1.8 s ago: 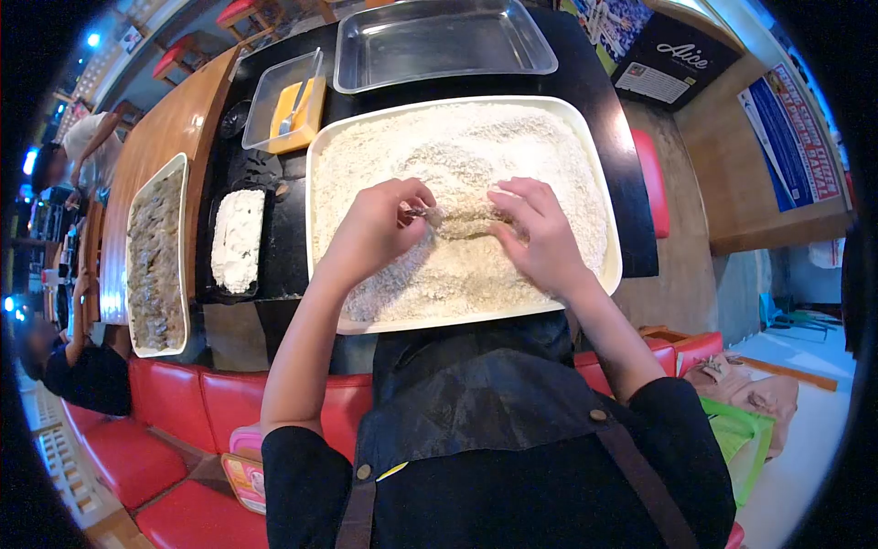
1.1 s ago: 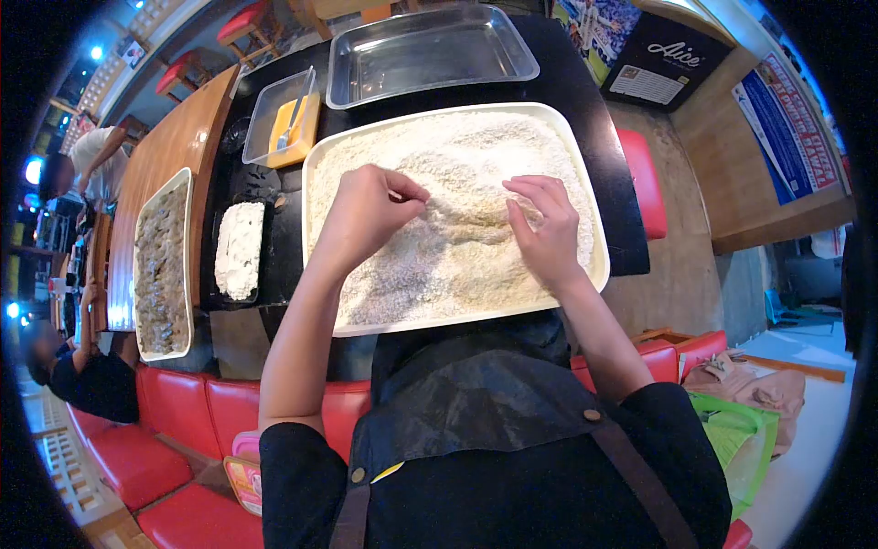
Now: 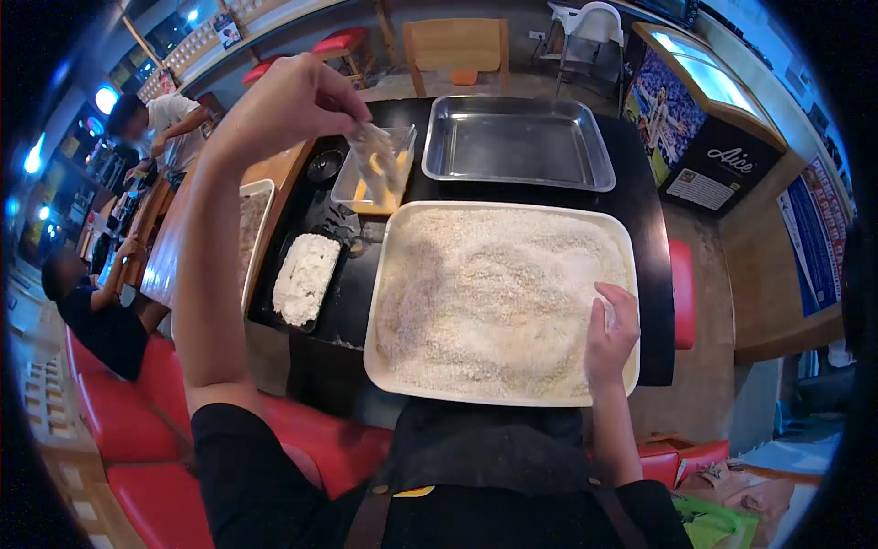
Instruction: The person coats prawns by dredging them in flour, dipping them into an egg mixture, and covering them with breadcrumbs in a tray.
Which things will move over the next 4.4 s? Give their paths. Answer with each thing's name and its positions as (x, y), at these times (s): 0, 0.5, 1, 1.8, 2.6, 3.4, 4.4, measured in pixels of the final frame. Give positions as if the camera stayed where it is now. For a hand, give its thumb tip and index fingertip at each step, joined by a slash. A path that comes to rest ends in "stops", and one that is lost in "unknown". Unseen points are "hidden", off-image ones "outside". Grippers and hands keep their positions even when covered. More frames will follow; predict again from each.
coated prawn: (384, 162) (376, 165) (371, 167) (370, 188) (367, 178) (377, 185) (355, 146)
coated prawn: (370, 167) hidden hidden hidden hidden hidden (349, 149)
metal spoon: (399, 154) (399, 154) (399, 154) (397, 161) (386, 159) (394, 156) (359, 200)
left hand: (346, 127)/(360, 114) (356, 158)/(367, 155) (356, 157)/(362, 152) (359, 184)/(364, 179) (343, 161)/(351, 154) (372, 172)/(378, 166) (333, 110)/(337, 103)
right hand: (599, 302)/(598, 288) (597, 301)/(598, 285) (526, 242)/(517, 220) (417, 140)/(414, 137) (405, 157)/(406, 154) (412, 157)/(412, 154) (343, 232)/(346, 230)

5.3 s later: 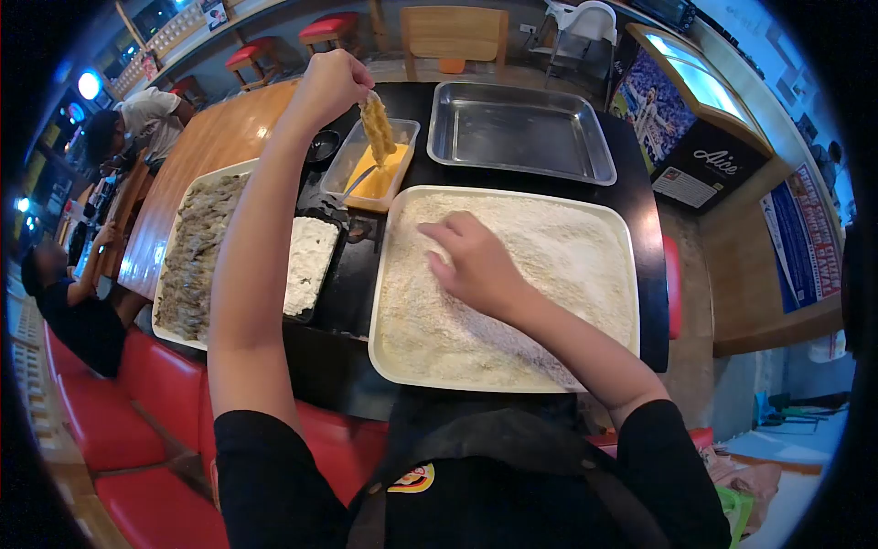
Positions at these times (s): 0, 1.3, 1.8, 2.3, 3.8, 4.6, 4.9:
coated prawn: (379, 130) (377, 141) (363, 125) (355, 92) (350, 83) (366, 136) (356, 129)
coated prawn: (373, 133) (371, 143) (357, 127) (347, 93) (342, 84) (359, 137) (351, 131)
left hand: (362, 90)/(364, 82) (355, 97)/(357, 89) (342, 79)/(341, 73) (320, 38)/(322, 34) (314, 24)/(313, 21) (345, 88)/(345, 83) (340, 81)/(338, 77)
right hand: (435, 258)/(424, 230) (487, 317)/(483, 270) (494, 306)/(496, 261) (494, 305)/(495, 261) (494, 304)/(494, 260) (495, 302)/(500, 253) (458, 341)/(455, 282)

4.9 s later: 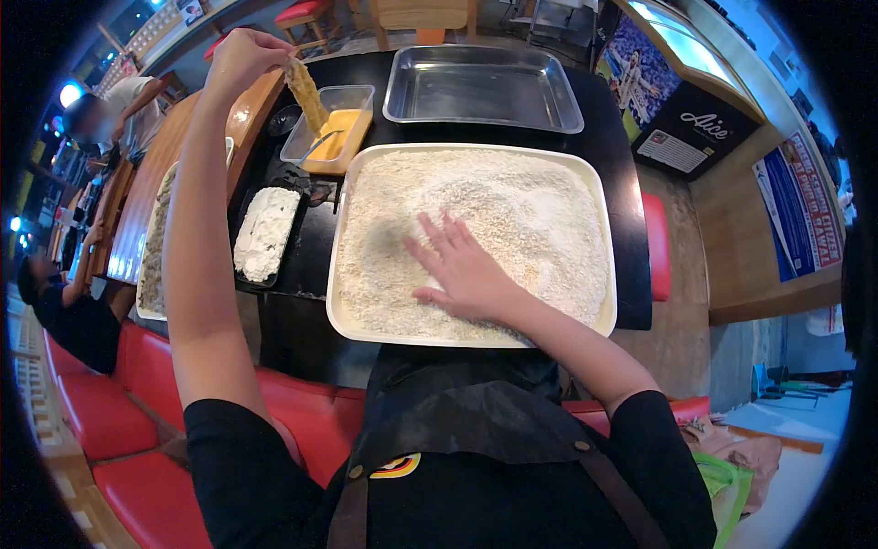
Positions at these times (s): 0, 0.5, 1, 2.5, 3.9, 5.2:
coated prawn: (306, 96) (302, 99) (454, 180) hidden hidden (496, 264)
coated prawn: (302, 99) (298, 102) (447, 185) hidden (452, 212) (452, 212)
left hand: (286, 54)/(286, 51) (286, 55)/(282, 52) (410, 132)/(411, 124) (420, 264)/(447, 232) (429, 254)/(423, 252) (458, 265)/(455, 253)
right hand: (413, 294)/(408, 234) (510, 210)/(511, 177) (567, 175)/(554, 162) (471, 290)/(465, 244) (529, 247)/(532, 234) (531, 279)/(539, 266)

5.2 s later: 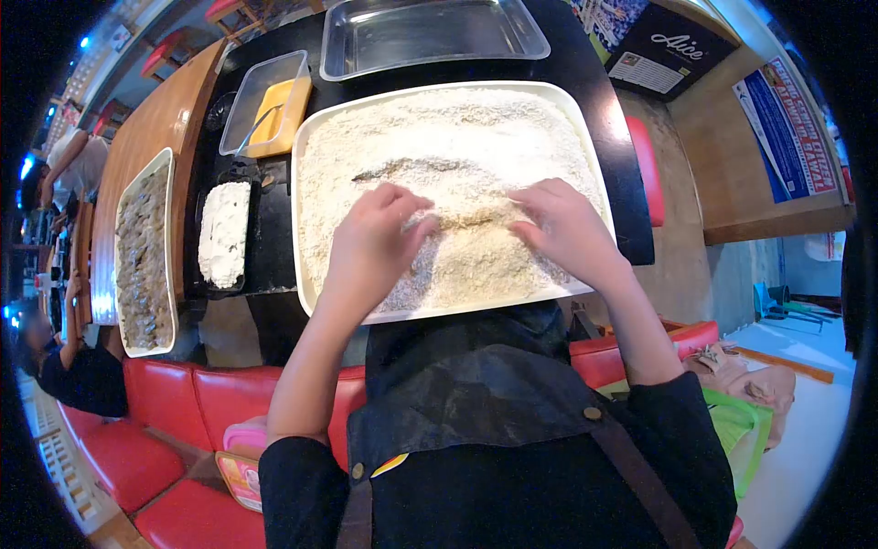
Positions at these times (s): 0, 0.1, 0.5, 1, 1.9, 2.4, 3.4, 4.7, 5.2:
coated prawn: (473, 215) (467, 219) (476, 211) (468, 216) (467, 224) (462, 230) stops
left hand: (429, 225)/(423, 212) (436, 262)/(428, 242) (455, 233)/(453, 208) (440, 240)/(439, 216) (455, 239)/(457, 224) (425, 251)/(429, 222) (441, 253)/(445, 217) (429, 252)/(431, 220) (413, 251)/(416, 232)
right hand: (516, 226)/(523, 210) (530, 243)/(539, 230) (496, 221)/(487, 191) (500, 218)/(485, 198) (481, 235)/(476, 221) (496, 236)/(486, 214) (490, 236)/(479, 207) (492, 238)/(476, 208) (503, 236)/(493, 214)

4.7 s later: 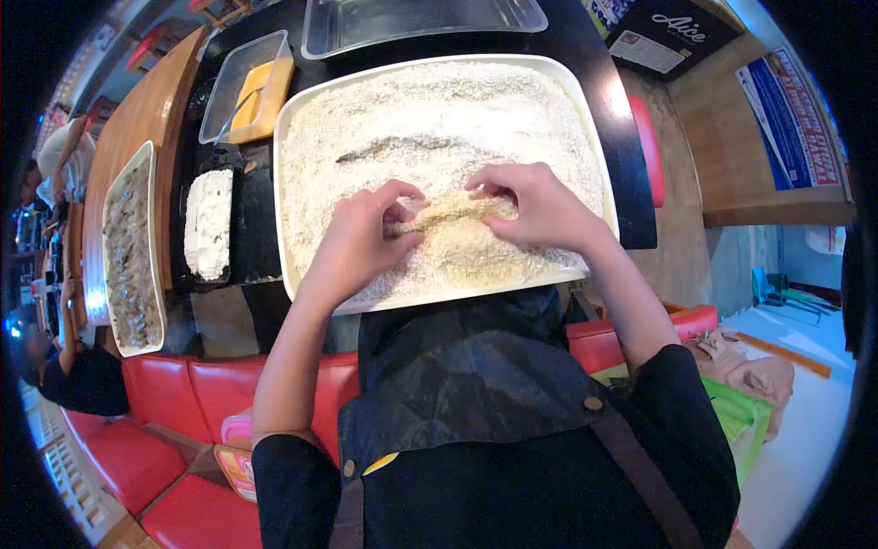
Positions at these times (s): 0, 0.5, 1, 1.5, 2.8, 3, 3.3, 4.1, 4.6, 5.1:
coated prawn: (451, 209) (450, 214) (452, 213) hidden hidden (479, 191) hidden hidden (486, 161) (461, 194)
left hand: (419, 237)/(421, 203) (401, 236)/(404, 215) (438, 233)/(440, 202) (494, 247)/(521, 190) (523, 190)/(533, 137) (508, 155)/(517, 98) (537, 191)/(539, 136) (516, 191)/(519, 129) (472, 182)/(485, 129) (410, 221)/(416, 187)
right hand: (486, 220)/(469, 188) (497, 218)/(487, 195) (475, 218)/(466, 196) (526, 137)/(515, 117) (555, 114)/(546, 93) (557, 112)/(547, 92) (558, 112)/(548, 93) (562, 111)/(551, 92) (527, 155)/(512, 128) (508, 194)/(487, 167)

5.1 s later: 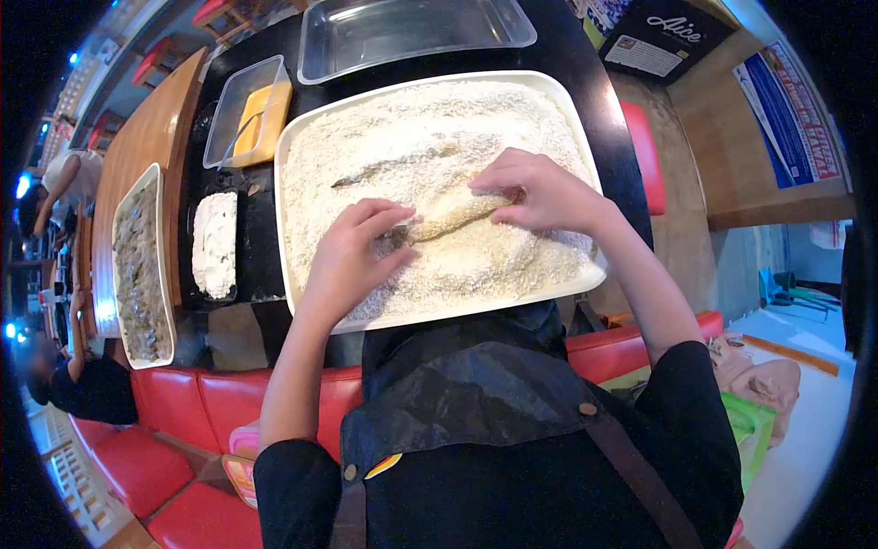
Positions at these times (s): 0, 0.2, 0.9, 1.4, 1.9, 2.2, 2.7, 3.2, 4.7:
coated prawn: (453, 215) (453, 218) (443, 223) (441, 221) (432, 228) (442, 223) (452, 216) (445, 222) hidden
left hand: (405, 243)/(409, 210) (402, 254)/(403, 233) (392, 282)/(402, 263) (417, 247)/(421, 217) (389, 247)/(393, 234) (379, 253)/(379, 247) (402, 251)/(403, 232) (411, 251)/(405, 225) (497, 201)/(506, 143)
right hand: (500, 213)/(478, 187) (501, 215)/(485, 189) (499, 234)/(486, 208) (473, 244)/(463, 217) (421, 245)/(418, 231) (414, 248)/(415, 242) (506, 211)/(476, 188) (486, 226)/(469, 201) (539, 133)/(533, 112)

